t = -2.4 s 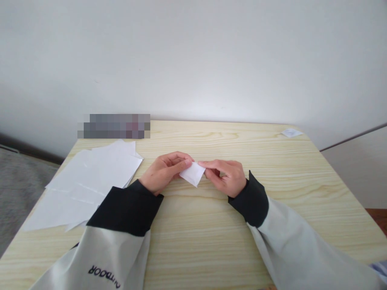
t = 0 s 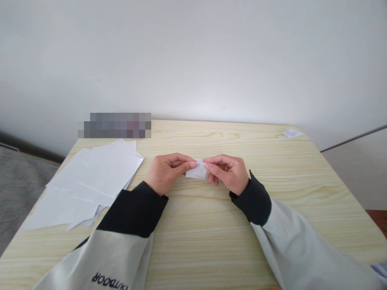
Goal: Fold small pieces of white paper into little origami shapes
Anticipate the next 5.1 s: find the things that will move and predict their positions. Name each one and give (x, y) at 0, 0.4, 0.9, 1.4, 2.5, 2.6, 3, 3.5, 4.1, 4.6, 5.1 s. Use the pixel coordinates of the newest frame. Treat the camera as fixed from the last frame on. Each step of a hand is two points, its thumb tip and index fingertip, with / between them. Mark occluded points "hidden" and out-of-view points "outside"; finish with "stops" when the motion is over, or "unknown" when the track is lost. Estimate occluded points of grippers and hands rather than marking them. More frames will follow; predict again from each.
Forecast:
left hand: (198, 164)/(195, 164) (198, 163)/(194, 163) (199, 165)/(195, 157) (199, 164)/(196, 162) (196, 164)/(194, 163) (196, 164)/(194, 164) (196, 162)/(193, 165) (200, 172)/(196, 172) (197, 166)/(197, 172) (201, 172)/(196, 166) (202, 176)/(197, 167)
right hand: (205, 168)/(202, 165) (205, 164)/(203, 164) (206, 163)/(205, 164) (208, 159)/(207, 160) (204, 163)/(205, 162) (203, 164)/(205, 160) (203, 166)/(203, 165) (200, 171)/(201, 168) (201, 171)/(203, 169) (204, 165)/(207, 164) (203, 166)/(205, 163)

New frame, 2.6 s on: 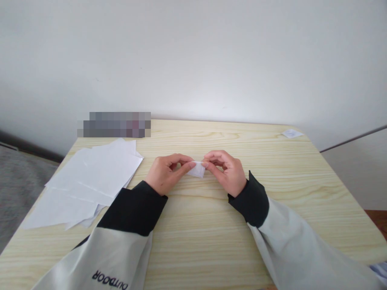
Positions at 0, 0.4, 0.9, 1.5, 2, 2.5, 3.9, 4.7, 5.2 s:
left hand: (195, 164)/(194, 164) (196, 162)/(193, 165) (199, 171)/(196, 172) (197, 165)/(196, 172) (201, 172)/(196, 166) (202, 176)/(197, 167) (197, 173)/(196, 159) (199, 174)/(197, 164) (195, 168)/(195, 169)
right hand: (203, 164)/(205, 160) (203, 166)/(203, 164) (200, 170)/(201, 168) (200, 171)/(202, 169) (204, 165)/(207, 164) (203, 166)/(205, 163) (205, 160)/(208, 158) (204, 171)/(201, 167) (205, 167)/(202, 167)

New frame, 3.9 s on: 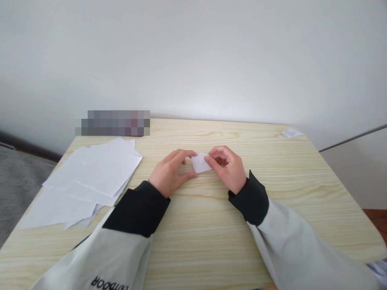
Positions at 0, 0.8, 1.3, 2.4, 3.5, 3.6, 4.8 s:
small folded white paper: (201, 163) (198, 162) (197, 164) (197, 170) (197, 170) (197, 171) (192, 169)
left hand: (197, 173)/(196, 158) (199, 173)/(197, 163) (196, 167)/(195, 168) (193, 165)/(192, 164) (192, 165)/(188, 163) (191, 165)/(188, 162) (194, 166)/(192, 160)
right hand: (205, 159)/(208, 157) (205, 170)/(202, 166) (205, 167)/(202, 167) (202, 164)/(205, 167) (201, 165)/(206, 167) (201, 165)/(205, 166) (201, 167)/(203, 163)

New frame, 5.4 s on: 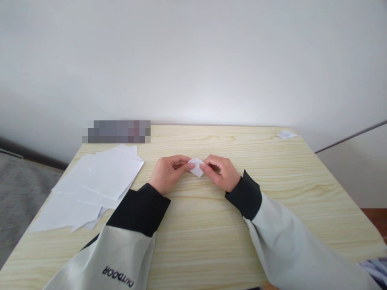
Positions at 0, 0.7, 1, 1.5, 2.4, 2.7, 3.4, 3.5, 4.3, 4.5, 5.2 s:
small folded white paper: (197, 167) (197, 170) (196, 169) (194, 174) (197, 170) (193, 173) (198, 168) (196, 170) (193, 168) (195, 170) (198, 167)
left hand: (197, 165)/(195, 164) (196, 166)/(198, 167) (195, 166)/(195, 171) (198, 172)/(197, 174) (197, 167)/(197, 170) (201, 174)/(199, 171) (198, 169)/(198, 165) (198, 171)/(198, 167) (194, 168)/(195, 160) (195, 171)/(197, 155) (190, 167)/(194, 167)
right hand: (201, 166)/(203, 173) (203, 169)/(206, 178) (202, 168)/(207, 179) (199, 174)/(207, 182) (202, 170)/(204, 173) (200, 173)/(201, 175) (203, 168)/(204, 171) (202, 171)/(203, 173) (201, 170)/(200, 164) (200, 171)/(199, 166) (207, 165)/(203, 168)

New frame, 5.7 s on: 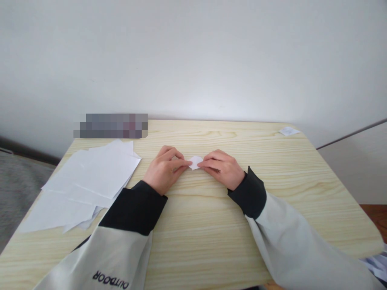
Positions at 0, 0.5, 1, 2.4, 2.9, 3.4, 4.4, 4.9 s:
right hand: (202, 166)/(197, 169) (201, 165)/(200, 166) (204, 162)/(200, 163) (205, 162)/(199, 164) (206, 162)/(199, 164) (201, 162)/(200, 155) (199, 163)/(199, 165) (203, 160)/(203, 160)

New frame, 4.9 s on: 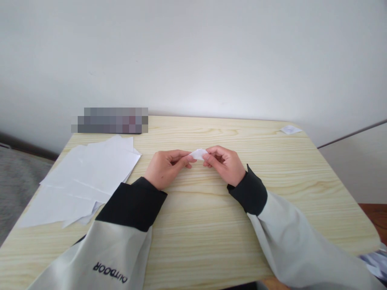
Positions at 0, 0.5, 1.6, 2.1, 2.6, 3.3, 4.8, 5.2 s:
small folded white paper: (198, 155) (199, 154) (196, 163) (198, 164) (200, 160) stops
left hand: (194, 158)/(195, 159) (193, 158)/(192, 166) (196, 161)/(192, 170) (197, 160)/(194, 167) (200, 156)/(198, 159) (201, 167)/(201, 149) (199, 164)/(199, 161) (195, 160)/(188, 159)
right hand: (203, 157)/(204, 158) (203, 158)/(205, 153) (198, 166)/(202, 171) (199, 169)/(209, 177) (201, 162)/(207, 173) (206, 159)/(209, 175) (202, 163)/(202, 157) (202, 161)/(202, 161)

